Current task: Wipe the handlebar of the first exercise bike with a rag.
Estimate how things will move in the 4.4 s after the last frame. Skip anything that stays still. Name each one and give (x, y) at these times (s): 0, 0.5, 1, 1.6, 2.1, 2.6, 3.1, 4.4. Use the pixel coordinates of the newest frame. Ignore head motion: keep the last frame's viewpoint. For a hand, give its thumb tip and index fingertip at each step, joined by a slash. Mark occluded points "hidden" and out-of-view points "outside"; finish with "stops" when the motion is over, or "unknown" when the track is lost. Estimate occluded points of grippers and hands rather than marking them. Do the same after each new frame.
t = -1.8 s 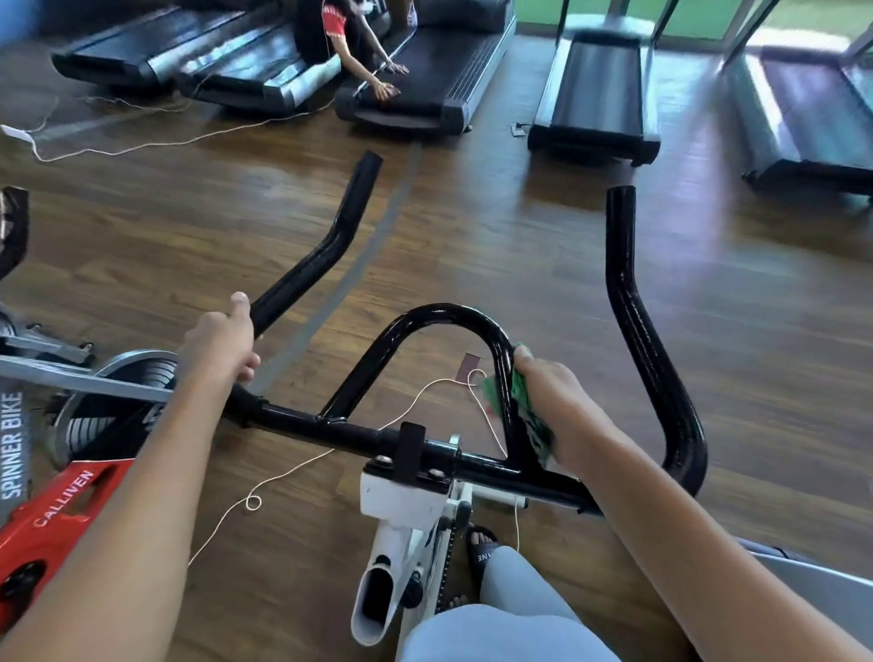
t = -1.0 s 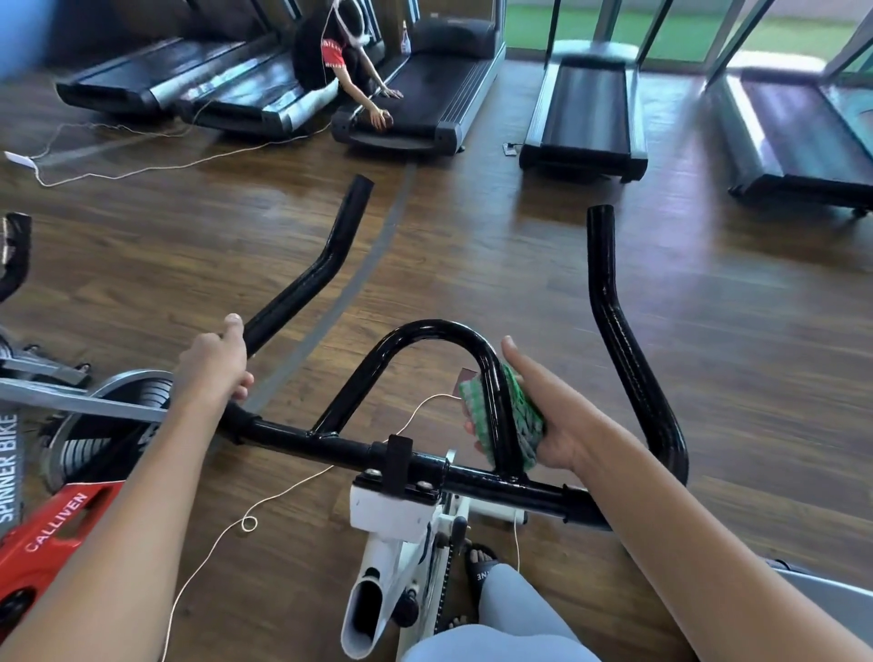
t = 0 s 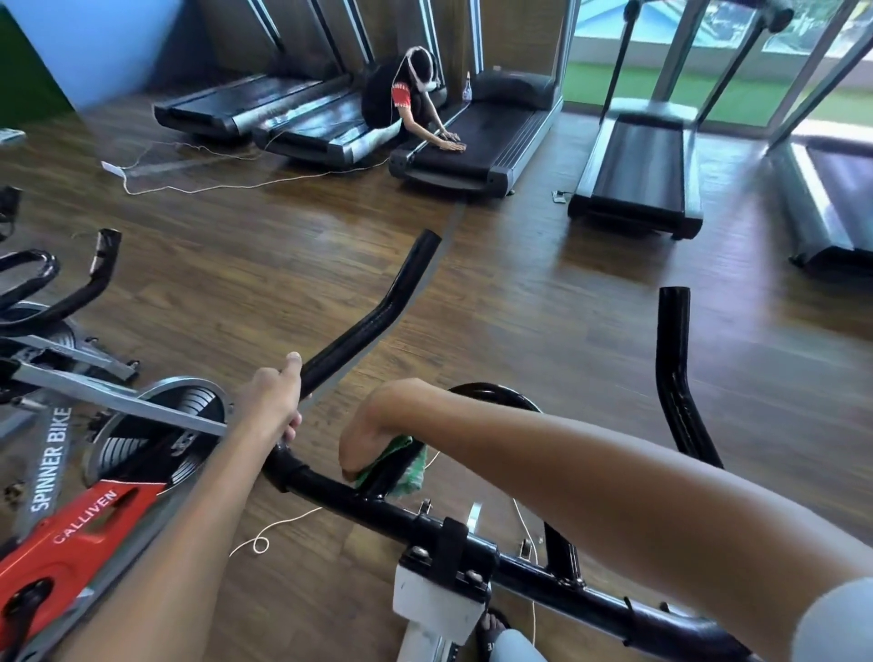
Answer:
green checkered rag: (400, 465) (466, 392) (569, 518) (493, 390) (375, 441) (372, 411) (339, 527) (355, 399)
left hand: (292, 352)/(301, 400) (289, 354)/(299, 398) (291, 355)/(306, 400) (289, 354)/(306, 400) (290, 352)/(305, 400) (290, 356)/(305, 400) (291, 355)/(309, 401) (253, 374)/(275, 380)
right hand: (349, 458)/(366, 472) (433, 413)/(452, 431) (560, 458)/(523, 496) (481, 403)/(492, 369) (378, 432)/(369, 423) (372, 415)/(383, 418) (354, 543)/(322, 541) (337, 368)/(320, 378)

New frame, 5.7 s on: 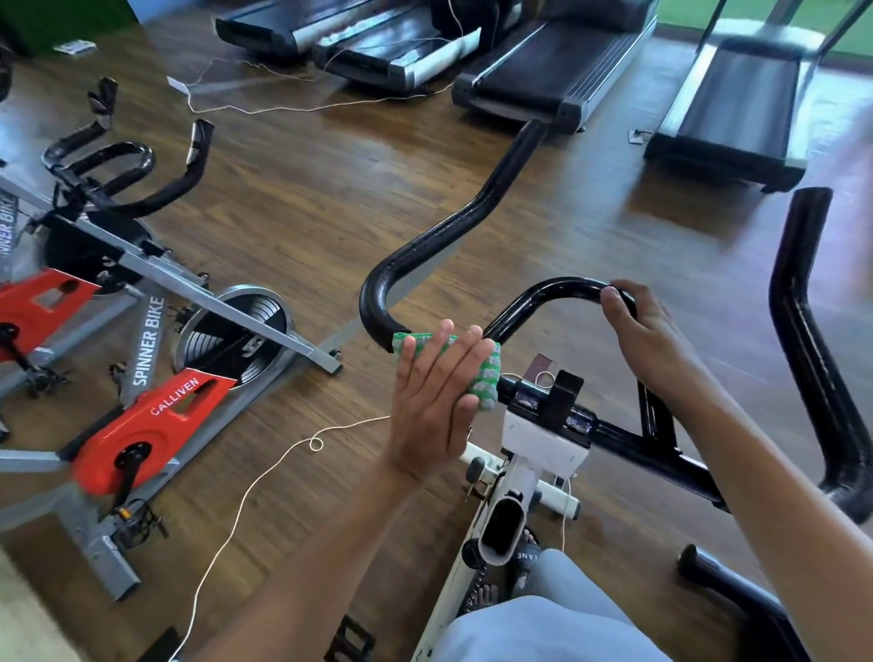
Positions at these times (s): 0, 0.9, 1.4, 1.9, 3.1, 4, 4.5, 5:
green checkered rag: (450, 366) (445, 368) (463, 400) (642, 465) (667, 460) (744, 459) (349, 358) (373, 310)
left hand: (470, 380)/(479, 333) (484, 389)/(470, 331) (474, 395)/(463, 347) (697, 493)/(668, 418) (726, 487)/(685, 423) (735, 395)/(725, 388) (247, 328)/(342, 310) (340, 244)/(377, 285)
right hand: (606, 289)/(605, 283) (603, 289)/(606, 283) (617, 280)/(600, 282) (774, 362)/(761, 333) (806, 355)/(762, 342) (808, 317)/(767, 290) (544, 239)/(551, 268) (521, 270)/(545, 315)

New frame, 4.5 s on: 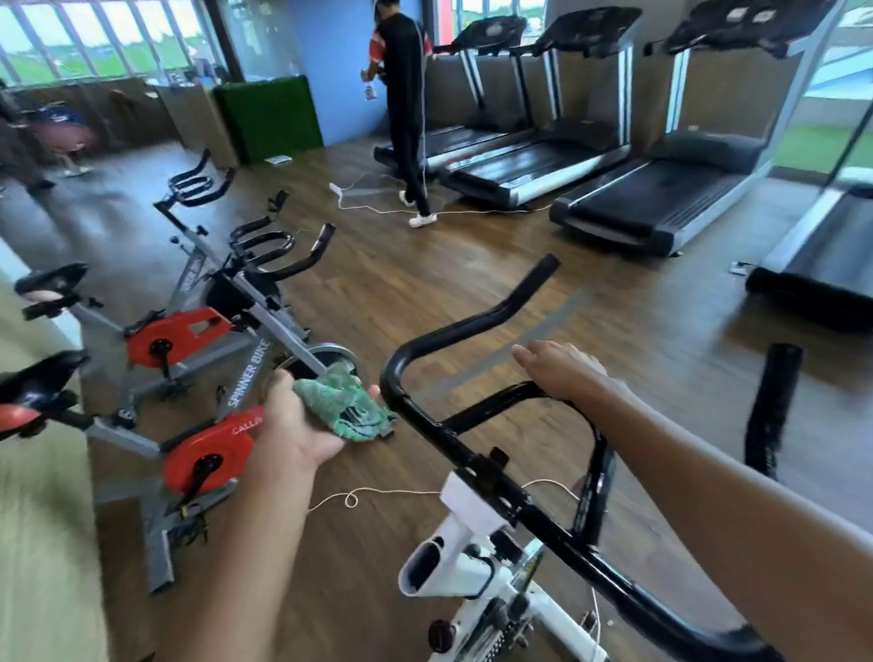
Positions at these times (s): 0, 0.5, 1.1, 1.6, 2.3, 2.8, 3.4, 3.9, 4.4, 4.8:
green checkered rag: (344, 404) (383, 377) (457, 340) (530, 265) (458, 324) (386, 394) (415, 304) (515, 296) (561, 268) (528, 290)
left hand: (281, 368)/(348, 369) (369, 324)/(392, 359) (495, 281)/(484, 317) (540, 267)/(529, 264) (464, 330)/(450, 310) (386, 362)/(387, 379) (440, 274)/(441, 288) (520, 275)/(511, 274) (516, 267)/(527, 265) (514, 272)/(525, 270)
right hand: (516, 344)/(527, 368) (510, 367)/(522, 408) (515, 353)/(522, 384) (516, 351)/(524, 385) (523, 365)/(529, 393) (522, 359)/(526, 394) (500, 307)/(496, 317) (512, 273)/(505, 262) (553, 247)/(550, 256) (519, 270)/(537, 298)

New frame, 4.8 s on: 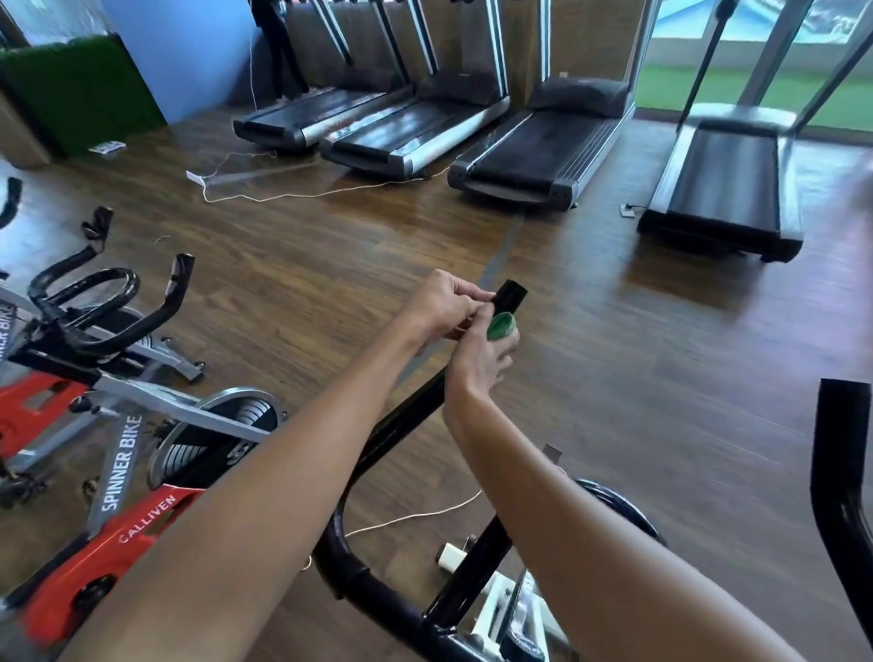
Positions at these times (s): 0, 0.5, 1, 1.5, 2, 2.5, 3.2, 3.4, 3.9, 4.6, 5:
green checkered rag: (501, 328) (450, 417) (382, 539) (402, 379) (374, 429) (415, 376) (392, 400) (374, 421) (364, 452) (384, 542) (463, 467)
left hand: (479, 308)/(493, 303) (488, 311)/(493, 305) (400, 384)/(405, 380) (321, 438)/(353, 473) (306, 462)/(329, 459) (305, 457)/(328, 459) (292, 466)/(318, 460) (296, 468)/(321, 457) (308, 478)/(331, 465) (298, 474)/(325, 465) (486, 456)/(436, 406)

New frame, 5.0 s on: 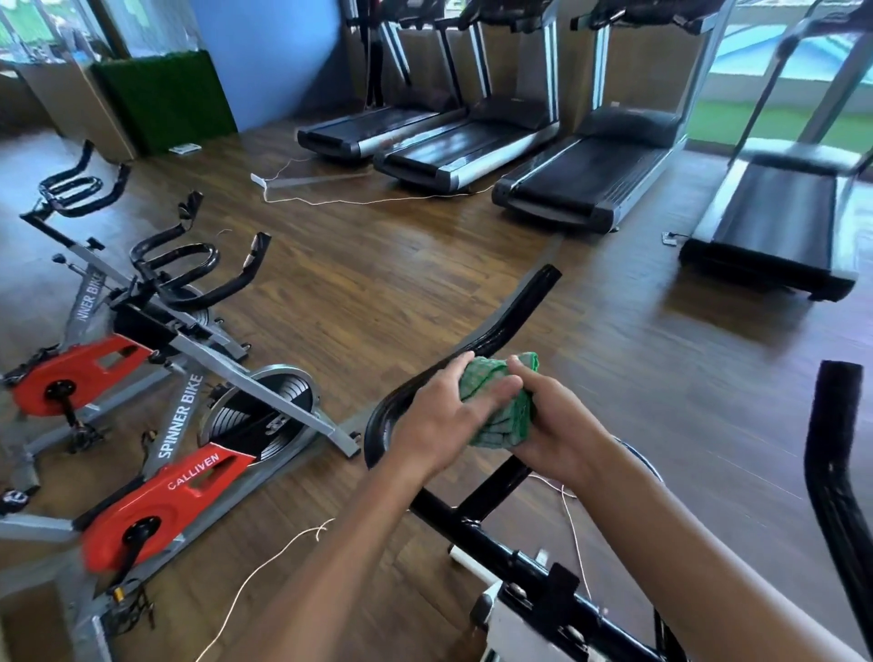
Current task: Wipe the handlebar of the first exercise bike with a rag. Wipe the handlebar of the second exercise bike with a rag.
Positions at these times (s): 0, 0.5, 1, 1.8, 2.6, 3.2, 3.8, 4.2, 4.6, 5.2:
green checkered rag: (498, 401) (707, 399) outside outside (722, 242) (698, 372) outside outside outside (592, 653)
left hand: (520, 383)/(479, 354) (655, 342)/(682, 360) outside outside (701, 216)/(682, 220) (684, 329)/(646, 330) outside (646, 619)/outside (635, 616)/outside (583, 596)/outside
right hand: (505, 361)/(469, 379) (752, 371)/(708, 372) outside outside (720, 235)/(704, 234) (712, 361)/(674, 380) (722, 602)/(643, 590) (713, 613)/(648, 601) (706, 610)/(640, 608) (697, 609)/(640, 604)

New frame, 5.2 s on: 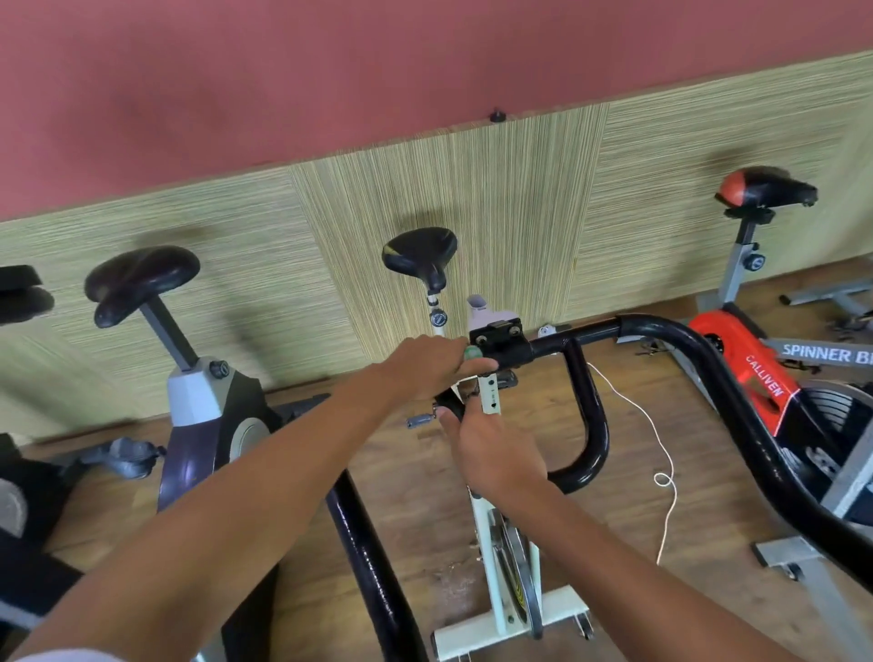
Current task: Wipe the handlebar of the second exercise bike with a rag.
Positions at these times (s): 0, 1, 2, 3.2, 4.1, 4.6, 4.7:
green checkered rag: (471, 354) (487, 455) (567, 389) (575, 366) (544, 311) (572, 320) (573, 318)
left hand: (491, 367)/(453, 371) (573, 459)/(520, 456) (562, 351)/(576, 339) (474, 356)/(457, 363) (402, 360)/(394, 362) (408, 368)/(394, 386) (406, 366)/(394, 385)
right hand: (444, 405)/(465, 417) (558, 349)/(564, 321) (608, 352)/(528, 346) (569, 373)/(583, 334) (549, 319)/(546, 301) (567, 320)/(569, 307) (573, 320)/(575, 314)

